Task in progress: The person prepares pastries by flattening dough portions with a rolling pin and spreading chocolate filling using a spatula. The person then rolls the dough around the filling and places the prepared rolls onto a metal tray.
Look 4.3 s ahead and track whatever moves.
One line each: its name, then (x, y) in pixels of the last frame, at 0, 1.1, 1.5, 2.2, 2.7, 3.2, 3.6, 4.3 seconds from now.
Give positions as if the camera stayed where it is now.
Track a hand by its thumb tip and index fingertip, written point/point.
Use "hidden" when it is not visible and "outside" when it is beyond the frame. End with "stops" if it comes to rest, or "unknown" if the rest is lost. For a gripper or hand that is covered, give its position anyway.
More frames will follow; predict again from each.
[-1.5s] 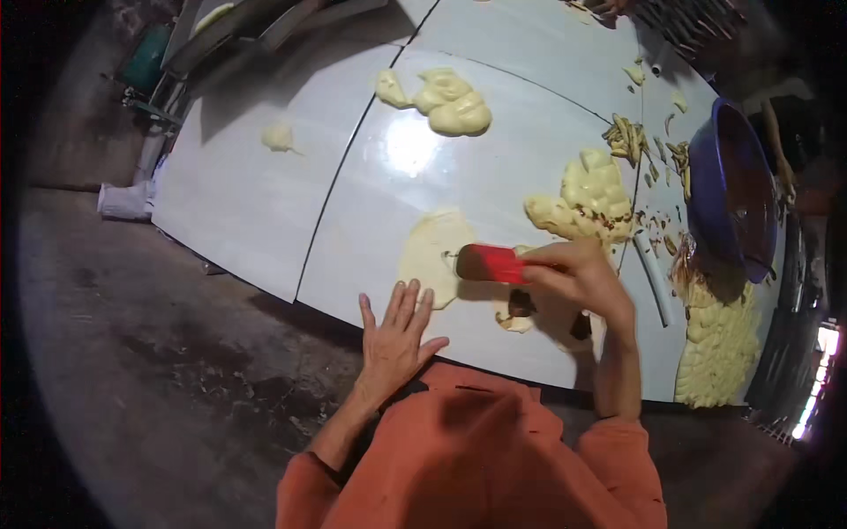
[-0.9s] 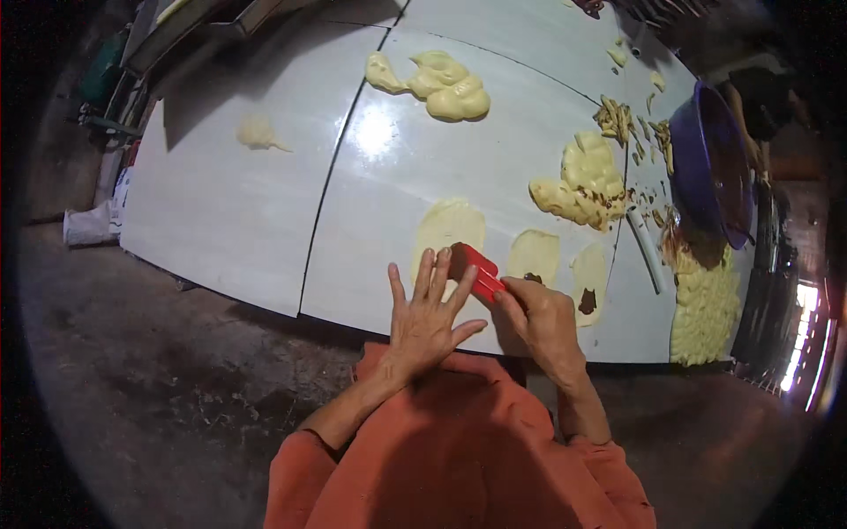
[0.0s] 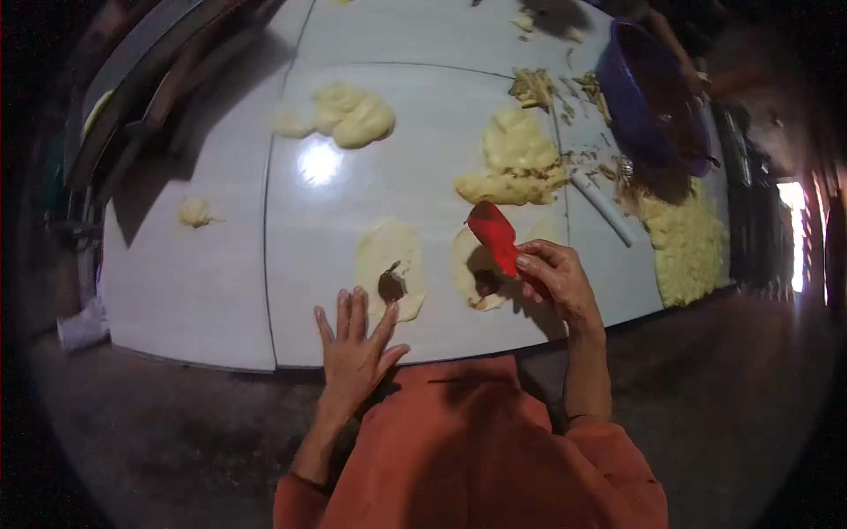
red spatula: (500, 243) (645, 203) (639, 207) stops
banana strip: hidden hidden hidden hidden hidden (559, 133) (532, 197) (542, 282)
left hand: (401, 345)/(390, 303) (377, 337)/(367, 313) (444, 270)/(449, 244) (510, 170)/(506, 146) (527, 122)/(523, 94) (557, 131)/(544, 117) (536, 201)/(528, 190) (458, 309)/(457, 289)
right hand: (518, 252)/(511, 249) (650, 210)/(650, 212) (601, 148)/(604, 143) (561, 101)/(564, 96) (539, 87)/(537, 80) (564, 140)/(557, 138) (542, 201)/(538, 193) (548, 286)/(545, 274)

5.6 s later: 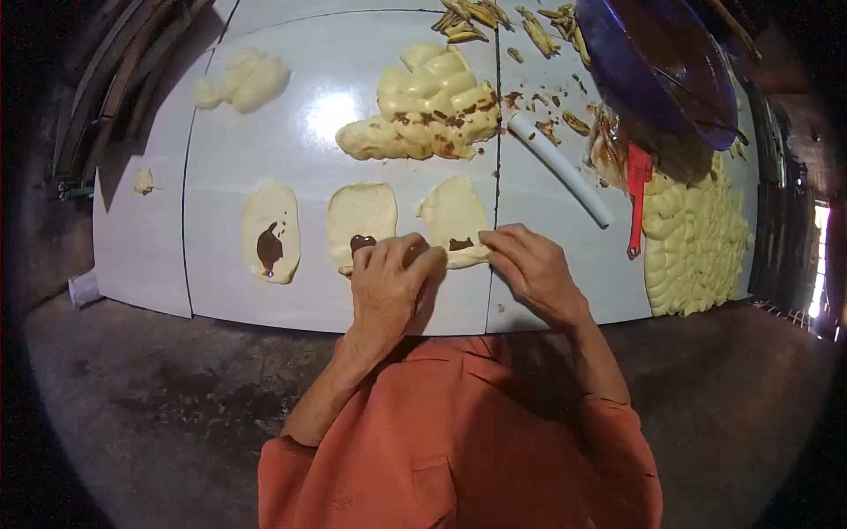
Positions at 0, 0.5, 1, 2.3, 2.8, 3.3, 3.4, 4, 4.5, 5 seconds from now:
dough sheet with chocolate filling: (455, 225) (451, 224) (450, 220) (457, 217) (454, 208) (453, 192) (455, 191) (450, 186) (471, 225) (456, 225)
left hand: (432, 269)/(438, 249) (438, 260)/(436, 244) (428, 258)/(435, 240) (439, 249)/(444, 211) (427, 223)/(432, 205) (426, 212)/(435, 189) (434, 208)/(440, 190) (428, 201)/(432, 185) (439, 237)/(452, 206) (313, 283)/(304, 270)
right hand: (490, 254)/(485, 235) (482, 240)/(488, 233) (480, 249)/(479, 232) (483, 244)/(482, 221) (482, 225)/(477, 201) (480, 210)/(472, 185) (479, 207)/(471, 184) (468, 199)/(469, 178) (493, 159)/(496, 140) (490, 38)/(492, 30)

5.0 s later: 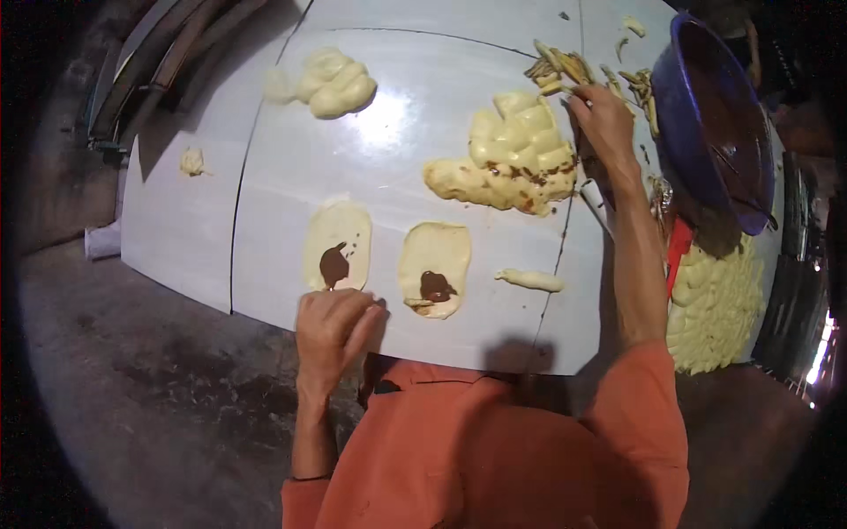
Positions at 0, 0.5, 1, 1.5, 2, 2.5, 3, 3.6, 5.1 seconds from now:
dough sheet with chocolate filling: (434, 268) (434, 268) (434, 268) (426, 276) (426, 268) (422, 267) (426, 261) (435, 256) (436, 222)
banana strip: (418, 303) (430, 299) (426, 296) (434, 293) hidden hidden hidden hidden hidden
banana strip: (568, 91) (544, 216) (541, 230) stops
left hand: (372, 309)/(367, 296) (418, 302)/(413, 294) (407, 301)/(411, 288) (413, 321)/(414, 309) (405, 281)/(401, 272) (407, 292)/(413, 276) (411, 280)/(423, 262) (417, 286)/(424, 240) (413, 227)/(418, 206)
right hand: (569, 93)/(570, 83) (554, 224)/(555, 209) (571, 201)/(573, 193) (464, 316)/(464, 296) (466, 287)/(464, 272) (453, 290)/(453, 272) (451, 284)/(452, 265) (452, 282)/(460, 244) (467, 241)/(458, 209)

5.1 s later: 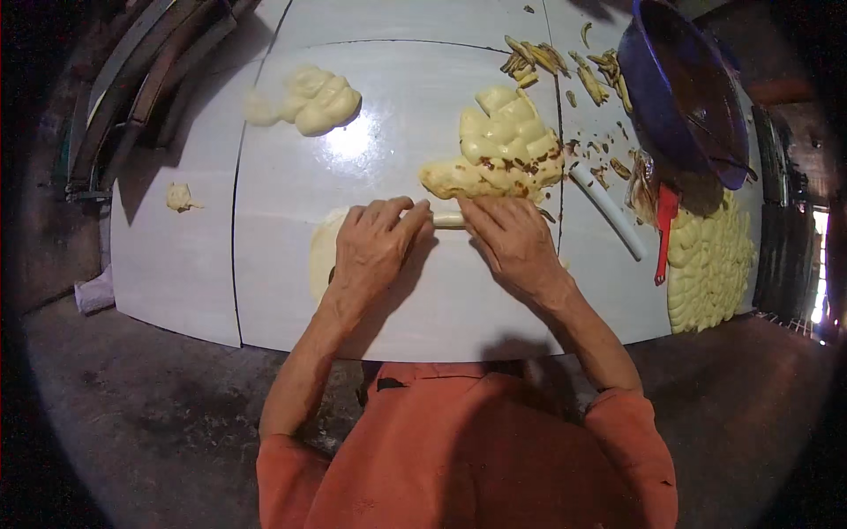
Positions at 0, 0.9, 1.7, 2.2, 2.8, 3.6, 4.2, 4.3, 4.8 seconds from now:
dough sheet with chocolate filling: (447, 218) (542, 253) (511, 269) stops
dough sheet with chocolate filling: (326, 251) (326, 251) (326, 251) (326, 251) (326, 251) (343, 256) (345, 252) (346, 248) (347, 245)
banana strip: hidden hidden (534, 80) (538, 78) (348, 276) hidden hidden hidden hidden
left hand: (422, 227)/(425, 206) (526, 267)/(523, 249) (453, 310)/(448, 274) (349, 323)/(340, 308) (335, 309)/(329, 298) (330, 290)/(327, 283) (336, 283)/(334, 268) (335, 278)/(332, 262) (330, 270)/(330, 256)
right hand: (476, 235)/(464, 204) (558, 265)/(561, 241) (546, 113)/(546, 96) (540, 88)/(551, 85) (366, 281)/(369, 272) (380, 300)/(382, 290) (375, 283)/(377, 269) (373, 279)/(379, 269) (376, 273)/(380, 255)

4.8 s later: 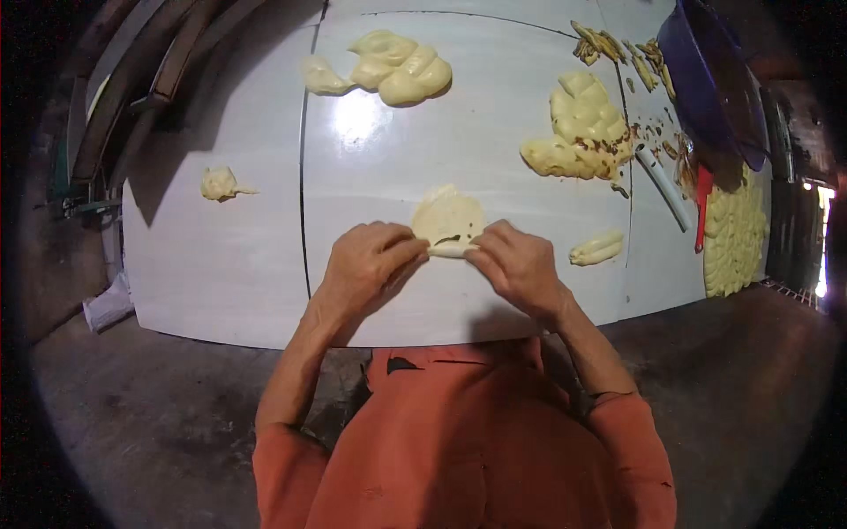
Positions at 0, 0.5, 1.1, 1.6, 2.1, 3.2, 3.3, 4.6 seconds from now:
dough sheet with chocolate filling: (447, 226) (449, 222) (449, 220) (451, 210) (451, 200) (587, 295) (598, 292) (602, 291)
left hand: (421, 254)/(423, 239) (421, 248)/(427, 231) (421, 243)/(425, 217) (429, 229)/(433, 203) (422, 216)/(429, 193) (556, 301)/(563, 291) (576, 301)/(581, 290) (406, 94)/(418, 51)
right hand: (471, 253)/(474, 235) (474, 254)/(481, 242) (469, 246)/(473, 207) (472, 234)/(473, 204) (475, 214)/(472, 184) (590, 299)/(589, 282) (606, 294)/(604, 277) (506, 134)/(519, 112)

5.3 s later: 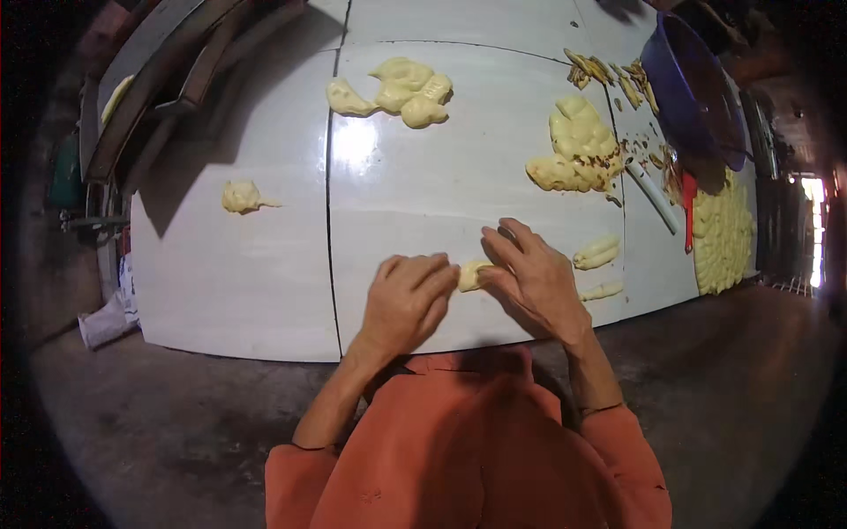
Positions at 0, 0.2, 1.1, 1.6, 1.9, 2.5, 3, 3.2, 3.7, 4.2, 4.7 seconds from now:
white rolling pin: (652, 196) (652, 196) (651, 195) (471, 284) (469, 217) (479, 263) (485, 308) (474, 285) (471, 227) (518, 181) (509, 209)
left hand: (446, 287)/(452, 265) (475, 314)/(473, 273) (475, 329)/(466, 280) (452, 286)/(431, 246) (440, 158)/(419, 116) (462, 235)/(450, 183) (471, 320)/(454, 280) (464, 292)/(440, 253) (430, 165)/(404, 128) (462, 244)/(456, 196) (452, 262)/(426, 212)
right hand: (483, 271)/(490, 226) (471, 317)/(476, 259) (656, 205)/(664, 192) (492, 283)/(489, 240) (482, 168)/(493, 127) (492, 265)/(489, 218) (506, 314)/(498, 285) (496, 287)/(493, 247) (485, 163)/(493, 125) (521, 199)/(530, 168) (671, 205)/(678, 199)

